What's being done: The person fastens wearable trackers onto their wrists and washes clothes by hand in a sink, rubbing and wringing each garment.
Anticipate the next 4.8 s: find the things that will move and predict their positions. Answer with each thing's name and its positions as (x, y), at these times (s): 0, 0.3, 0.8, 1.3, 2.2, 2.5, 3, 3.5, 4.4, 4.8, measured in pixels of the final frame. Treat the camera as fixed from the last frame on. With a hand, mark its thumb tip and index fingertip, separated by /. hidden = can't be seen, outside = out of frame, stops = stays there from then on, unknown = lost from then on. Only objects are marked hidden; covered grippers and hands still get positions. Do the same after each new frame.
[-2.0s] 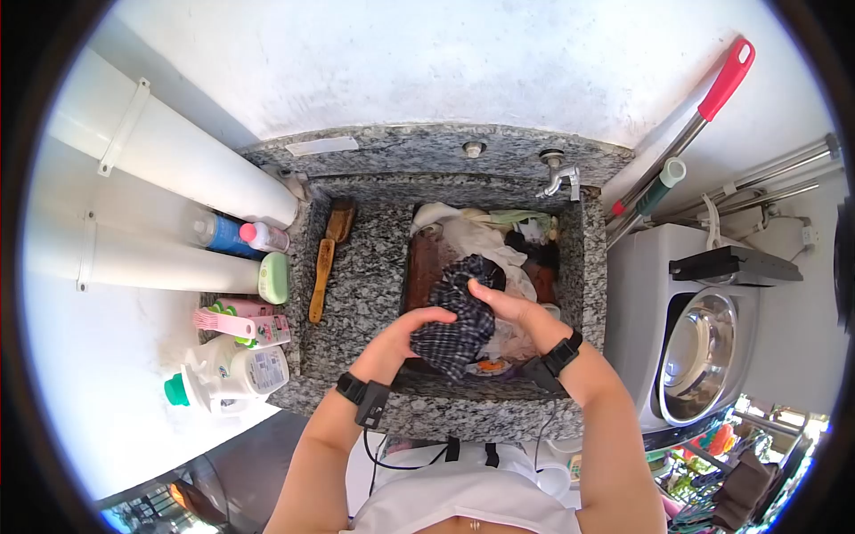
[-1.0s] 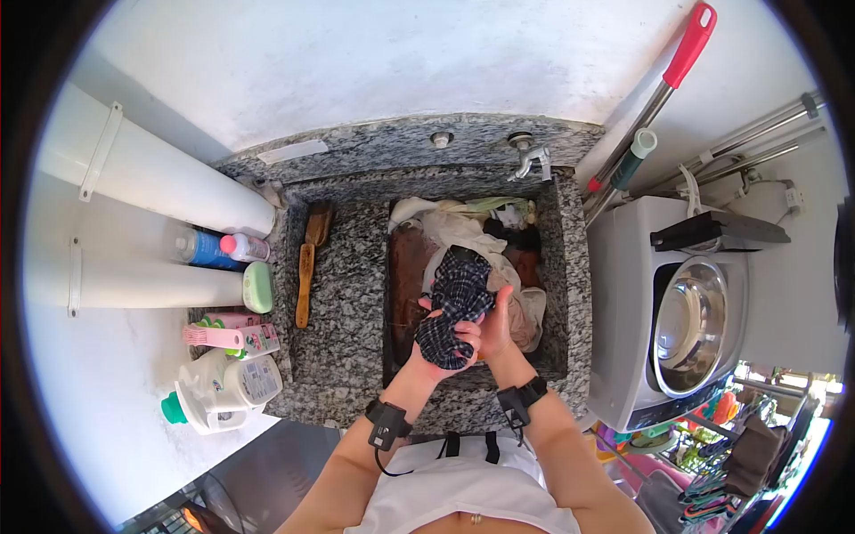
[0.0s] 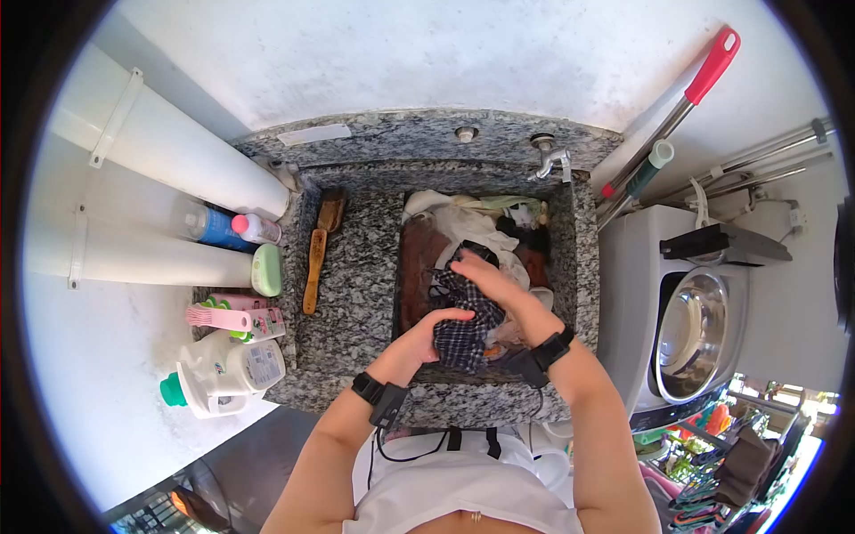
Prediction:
dark plaid garment: (462, 314) (476, 308) (472, 300) (458, 308) (462, 314) (454, 298) (496, 233) (608, 405) (533, 456) (533, 456)
left hand: (466, 313)/(480, 318) (453, 302)/(483, 310) (473, 308)/(468, 296) (461, 302)/(489, 313) (512, 353)/(513, 352) (451, 298)/(450, 296) (456, 322)/(458, 313) (410, 374)/(420, 362) (403, 468)/(405, 453) (371, 431)/(375, 420)
right hand: (455, 265)/(457, 262) (518, 275)/(469, 259) (464, 283)/(468, 270) (460, 325)/(479, 322) (461, 307)/(467, 311) (482, 257)/(478, 257) (567, 251)/(558, 252) (665, 502)/(665, 492) (578, 519)/(581, 516) (590, 473)/(593, 466)

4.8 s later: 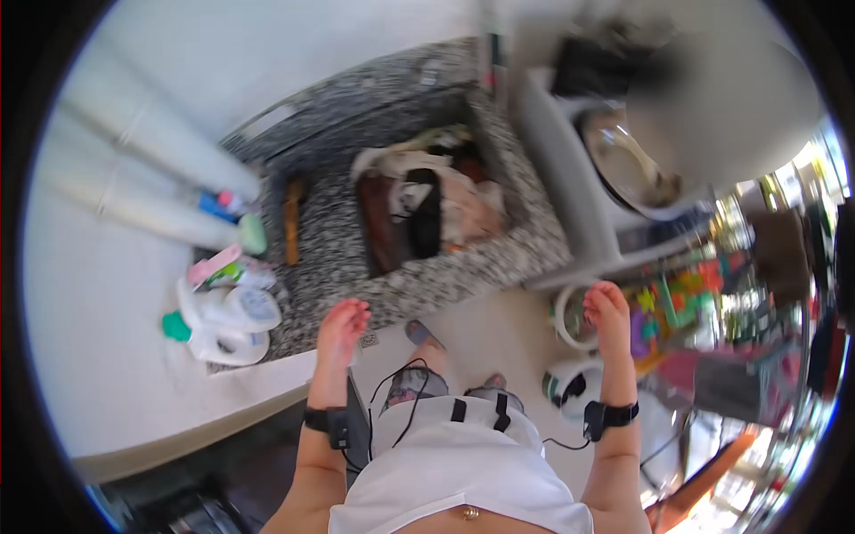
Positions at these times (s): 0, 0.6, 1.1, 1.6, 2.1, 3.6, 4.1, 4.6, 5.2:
rust-brown garment: (379, 220) (384, 209) (386, 199) (469, 99) (352, 143) (348, 237) (352, 246) (346, 234) (354, 246)
left hand: (351, 307)/(353, 300) (328, 273)/(335, 271) (335, 224)/(345, 227) (390, 150)/(395, 144) (309, 101)/(314, 79) (312, 200)/(312, 207) (315, 204)/(321, 208) (318, 208)/(315, 210) (320, 212)/(320, 215)
right hand: (598, 290)/(597, 282) (377, 215)/(374, 201) (377, 165)/(368, 164) (440, 20)/(419, 19) (390, 95)/(359, 127) (321, 201)/(325, 193) (321, 208)/(325, 200) (317, 203)/(318, 199) (326, 211)/(325, 209)

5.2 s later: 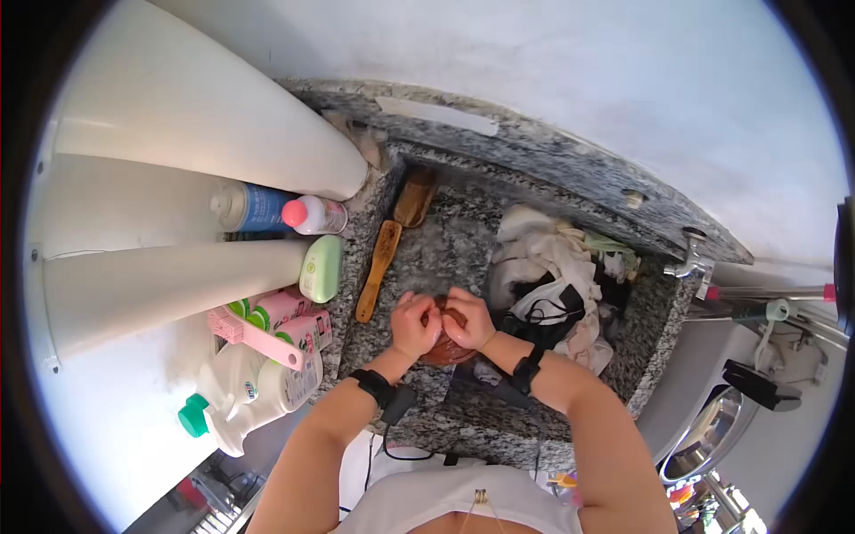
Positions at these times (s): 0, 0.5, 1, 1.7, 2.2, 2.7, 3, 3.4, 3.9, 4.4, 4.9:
rust-brown garment: (445, 334) (501, 342) (569, 438) (600, 498) (565, 460) (573, 422) (528, 336) (469, 321) (468, 315) (484, 310) (478, 321)
short wooden scrub brush: (414, 196) (414, 196) (414, 196) (414, 196) (414, 196) (414, 196) (414, 196) (410, 204) (521, 227) (419, 345) (439, 284)
left hand: (435, 311)/(432, 311) (443, 318)/(441, 305) (585, 469)/(575, 457) (611, 495)/(628, 497) (608, 524)/outside (515, 406)/(512, 396) (495, 347)/(487, 337) (443, 366)/(425, 334) (447, 389)/(439, 358) (439, 393)/(432, 366) (443, 398)/(431, 369)
right hand: (444, 320)/(444, 309) (563, 360)/(554, 339) (611, 389)/(620, 359) (658, 462)/(640, 448) (605, 395)/(603, 387) (682, 359)/(676, 351) (564, 265)/(562, 259) (428, 210)/(398, 196) (515, 241)/(530, 212) (418, 354)/(405, 330) (427, 300)/(421, 276)

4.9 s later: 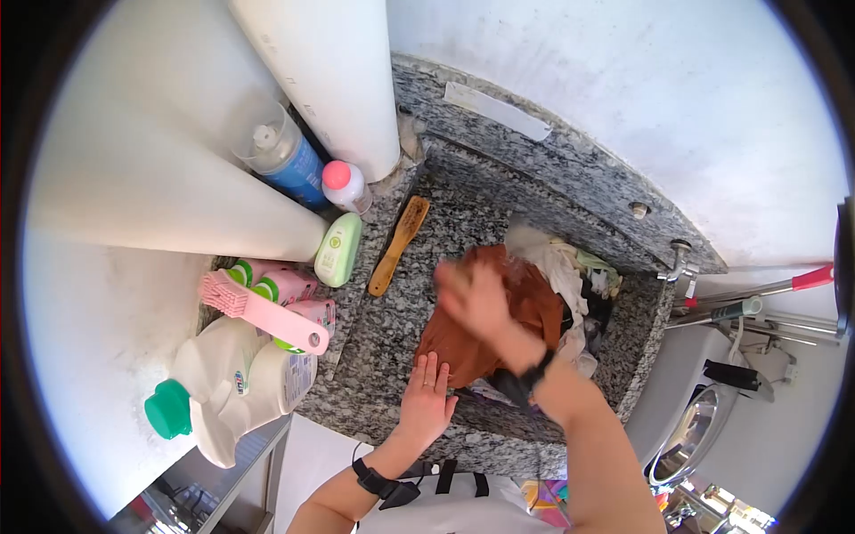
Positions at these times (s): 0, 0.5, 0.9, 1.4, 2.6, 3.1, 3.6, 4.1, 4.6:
rust-brown garment: (492, 320) (480, 315) (483, 313) (508, 307) (503, 340) (773, 463) (603, 310) (504, 289) (578, 297)
short wooden scrub brush: (457, 280) (484, 231) (520, 252) (440, 325) (454, 189) stops
left hand: (453, 401)/(442, 369) (457, 399)/(445, 364) (462, 400)/(448, 363) (456, 407)/(445, 372) (451, 352)/(443, 331) (772, 482)/(777, 454) (590, 327)/(585, 311) (510, 297)/(495, 285) (578, 325)/(579, 313)
right hand: (446, 294)/(446, 268) (470, 234)/(477, 211) (509, 256)/(520, 235) (437, 339)/(431, 313) (520, 288)/(526, 279) unknown

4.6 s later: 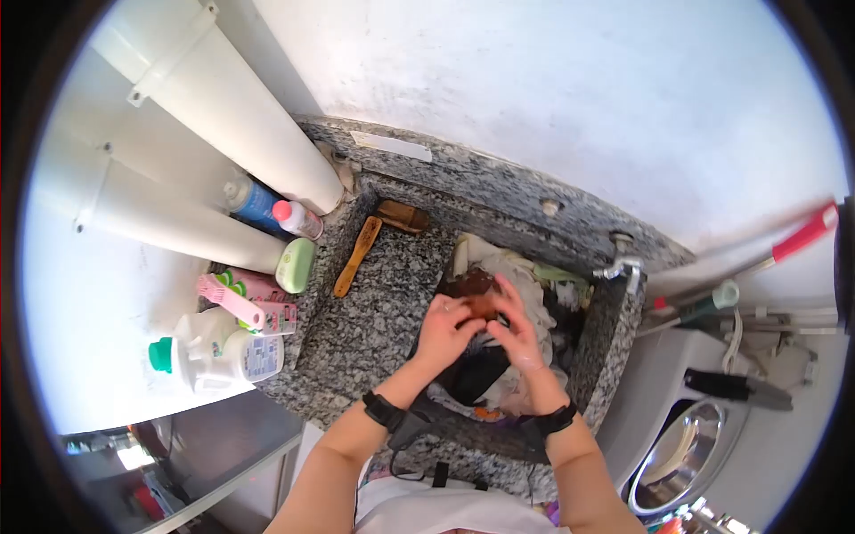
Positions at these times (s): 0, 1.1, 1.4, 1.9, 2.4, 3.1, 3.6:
rust-brown garment: (476, 296) (368, 312) (383, 332) (389, 318) (394, 315) (384, 327) (381, 336)
left hand: (480, 324)/(480, 312) (346, 298)/(364, 290) (361, 328)/(369, 317) (384, 285)/(384, 290) (387, 271)/(383, 279) (378, 300)/(383, 296) (381, 337)/(380, 332)
right hand: (488, 330)/(490, 297) (384, 289)/(361, 280) (404, 304)/(429, 294) (391, 297)/(393, 288) (394, 274)/(401, 278) (385, 303)/(391, 302) (376, 335)/(384, 335)

